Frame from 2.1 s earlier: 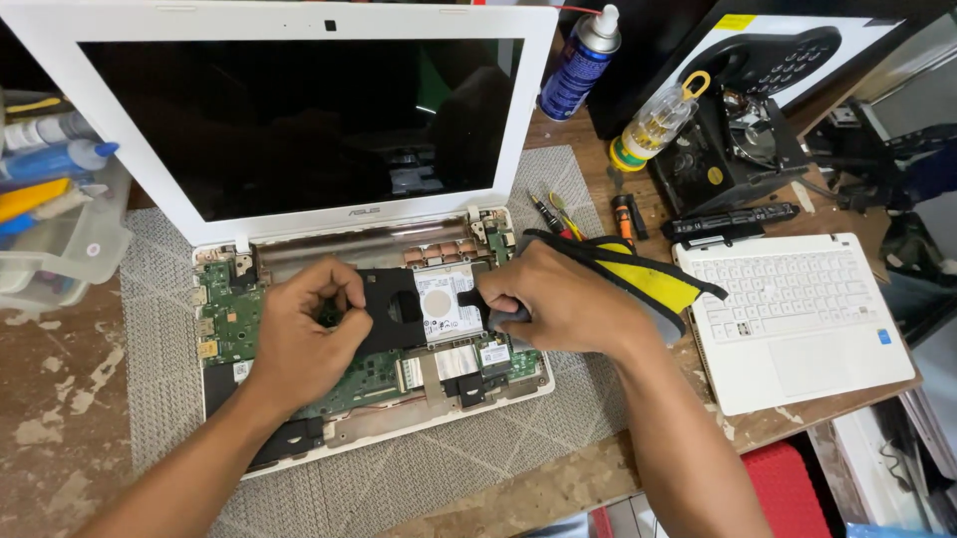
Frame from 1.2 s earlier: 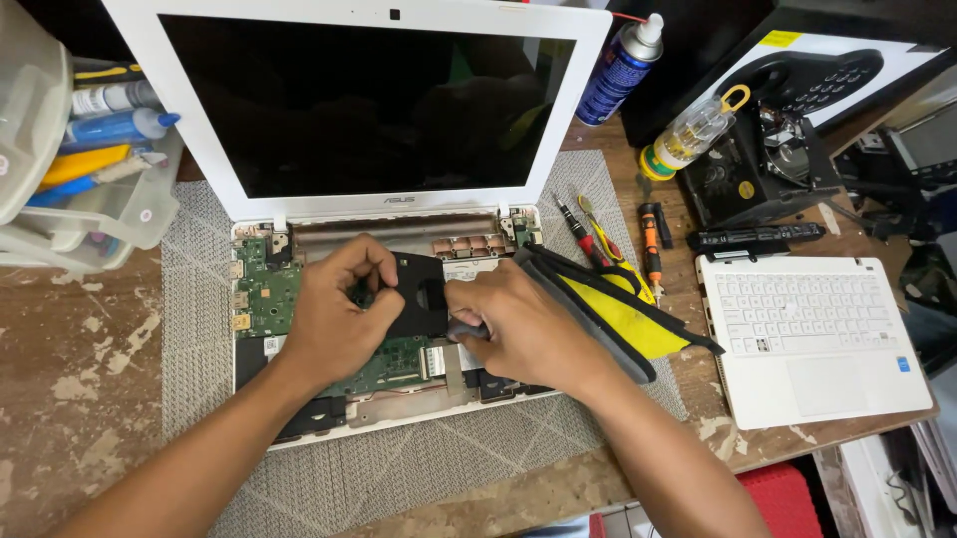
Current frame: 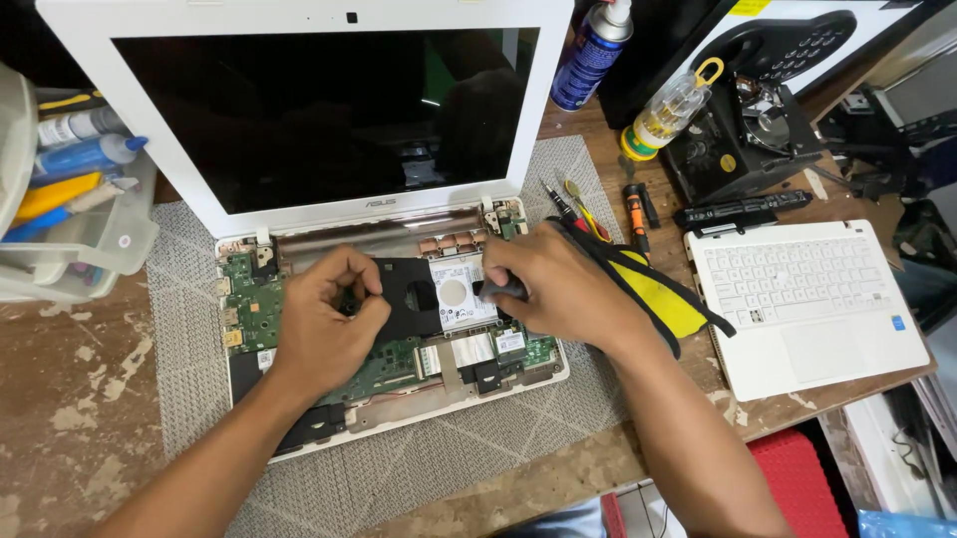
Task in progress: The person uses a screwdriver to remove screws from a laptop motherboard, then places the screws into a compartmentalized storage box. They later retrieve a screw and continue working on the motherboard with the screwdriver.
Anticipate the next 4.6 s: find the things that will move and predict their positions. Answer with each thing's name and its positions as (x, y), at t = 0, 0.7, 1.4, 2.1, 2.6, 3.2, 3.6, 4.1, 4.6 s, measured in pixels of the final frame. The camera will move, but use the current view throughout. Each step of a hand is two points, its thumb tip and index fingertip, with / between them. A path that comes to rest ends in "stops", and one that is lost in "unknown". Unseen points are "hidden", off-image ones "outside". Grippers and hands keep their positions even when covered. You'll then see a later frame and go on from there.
gray and yellow cloth: (650, 294) (602, 290) (604, 285) (647, 293) (665, 289) (661, 290) (660, 293) (679, 296) (670, 294)
black hard drive cover flap: (404, 297) (403, 300) (401, 299) (409, 298) (420, 298) (416, 298) (415, 298) (440, 300) (485, 293)
left hand: (373, 299)/(378, 292) (375, 300)/(378, 293) (375, 299)/(378, 295) (380, 302)/(383, 296) (400, 319)/(403, 300) (404, 322)/(406, 305) (405, 323)/(408, 302) (426, 358)/(457, 267) (450, 350)/(481, 309)
right hand: (504, 300)/(493, 288) (455, 275)/(453, 267) (456, 282)/(458, 266) (498, 272)/(515, 257) (520, 315)/(525, 300) (521, 295)/(523, 287) (503, 263)/(523, 251) (524, 305)/(529, 293) (635, 205)/(666, 210)

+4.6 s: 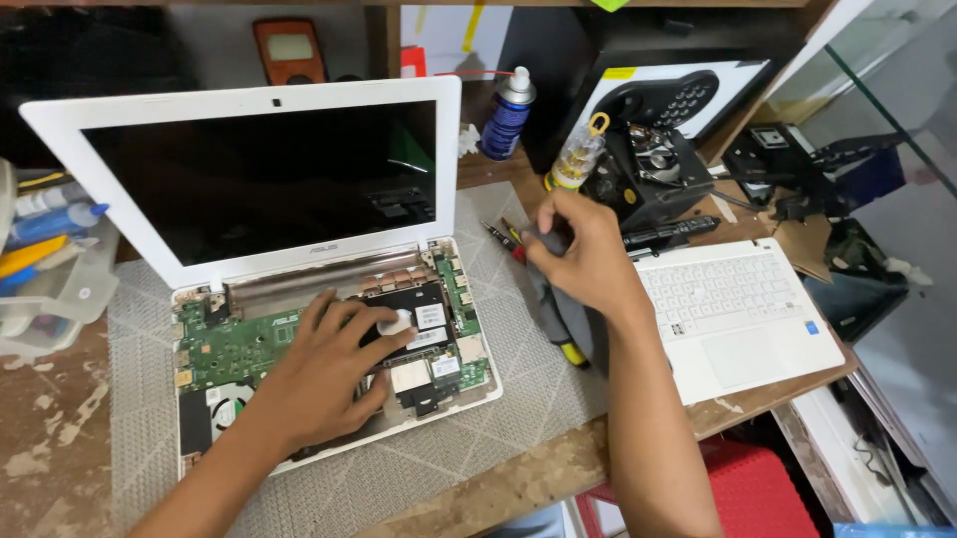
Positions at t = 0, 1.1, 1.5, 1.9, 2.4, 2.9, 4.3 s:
gray and yellow cloth: (562, 306) (504, 275) (477, 245) outside outside hidden hidden
red and black screwdriver: (508, 245) (508, 245) (508, 245) (508, 245) (508, 245) (495, 226) (436, 287)
black hard drive cover flap: (410, 318) (389, 315) stops
left hand: (387, 376)/(414, 336) (470, 281)/(470, 253) (448, 300)/(447, 238) (377, 342)/(389, 314) (377, 339)/(384, 326) (381, 344)/(386, 317) (391, 353)/(386, 304)
right hand: (532, 234)/(552, 236) (508, 242)/(510, 210) (501, 276)/(495, 215) outside outside (501, 233)/(501, 227) (462, 306)/(429, 280)

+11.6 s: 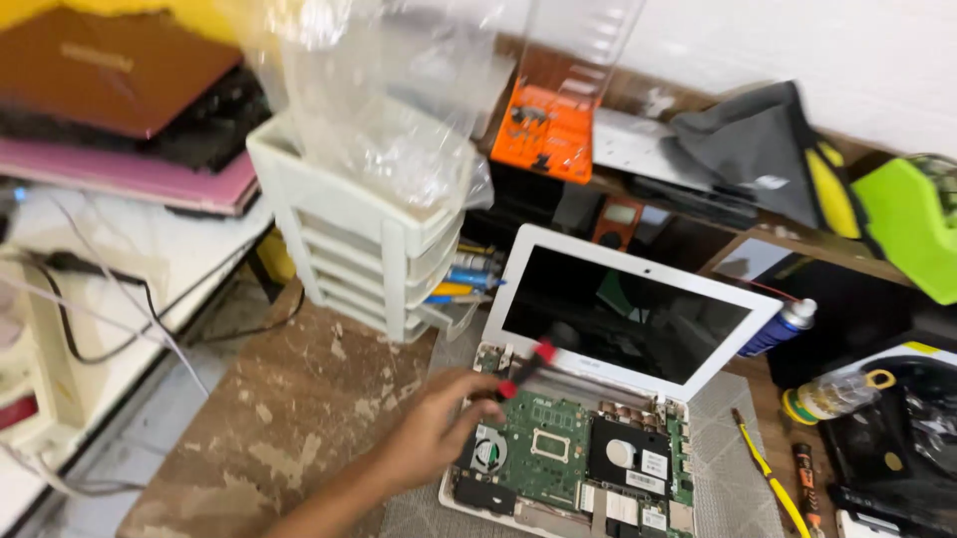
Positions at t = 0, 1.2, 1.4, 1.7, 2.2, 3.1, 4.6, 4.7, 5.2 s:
red and black screwdriver: (519, 377) (657, 437) (655, 437) (653, 436) (642, 435) (624, 412) (444, 449) (446, 448) (454, 451)
translucent compartment storage box: hidden (450, 68) (447, 68) (447, 63) (473, 35) (535, 489) (368, 420) (374, 415) (381, 414)
left hand: (494, 405)/(506, 393) (461, 97)/(440, 71) (455, 107)/(466, 98) (456, 89)/(461, 97) (452, 88)/(495, 40) outside (304, 505)/(359, 469) (305, 500)/(363, 462) (316, 512)/(367, 477)
right hand: (821, 514)/(757, 468) (674, 430)/(651, 427) (672, 430)/(654, 426) (669, 430)/(647, 425) (656, 427)/(632, 420) (642, 417)/(574, 389) (398, 494)/(423, 423) (407, 508)/(438, 417) (418, 512)/(447, 425)

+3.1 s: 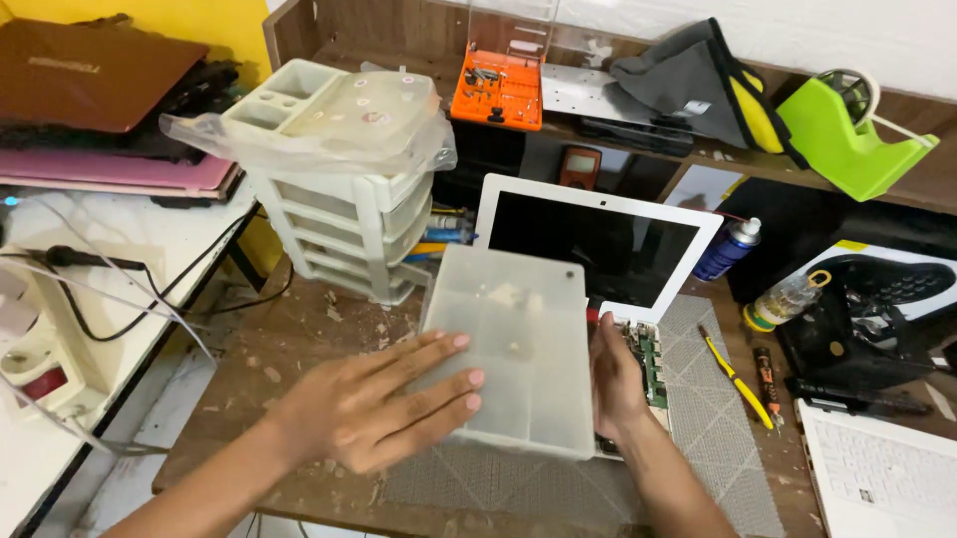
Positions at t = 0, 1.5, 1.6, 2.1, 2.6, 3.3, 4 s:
red and black screwdriver: (592, 317) (439, 370) (440, 370) (448, 375) (436, 396) (428, 422) (455, 373)
translucent compartment storage box: (508, 351) (366, 354) (371, 349) (378, 350) (368, 364) (363, 371) (362, 378)
left hand: (449, 414)/(475, 400) (320, 434)/(365, 395) (320, 429)/(368, 388) (332, 438)/(373, 401) (344, 443)/(320, 383) (332, 449)/(298, 388) (322, 432)/(301, 389)
right hand: (606, 315)/(549, 307) (402, 409)/(417, 353) (411, 421)/(431, 348) (422, 426)/(441, 357) (418, 443)/(425, 354) (419, 450)/(411, 375) (424, 386)/(417, 340)

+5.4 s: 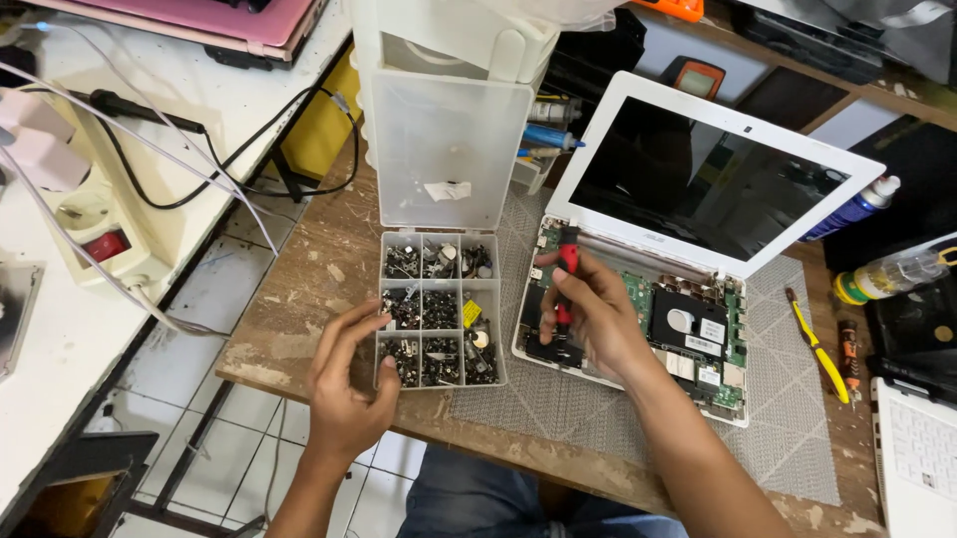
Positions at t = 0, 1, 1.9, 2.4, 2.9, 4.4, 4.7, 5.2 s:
red and black screwdriver: (565, 279) (556, 332) (504, 293) (569, 286) (649, 275) (632, 297) stops
translucent compartment storage box: (438, 306) (431, 301) (391, 263) (390, 254) stops
left hand: (384, 360)/(386, 318) (395, 199)/(381, 182) (270, 224)/(272, 228) (428, 277)/(431, 262) (617, 236)/(634, 232) (555, 339)/(536, 344) (562, 336)/(543, 349) (563, 335)/(545, 351)
right hand: (557, 277)/(539, 264) (570, 301)/(549, 313) (524, 277)/(505, 277) (591, 273)/(569, 271) (664, 264)/(656, 260) (631, 295)/(633, 280) (632, 295)/(635, 281) (636, 289)/(640, 276)

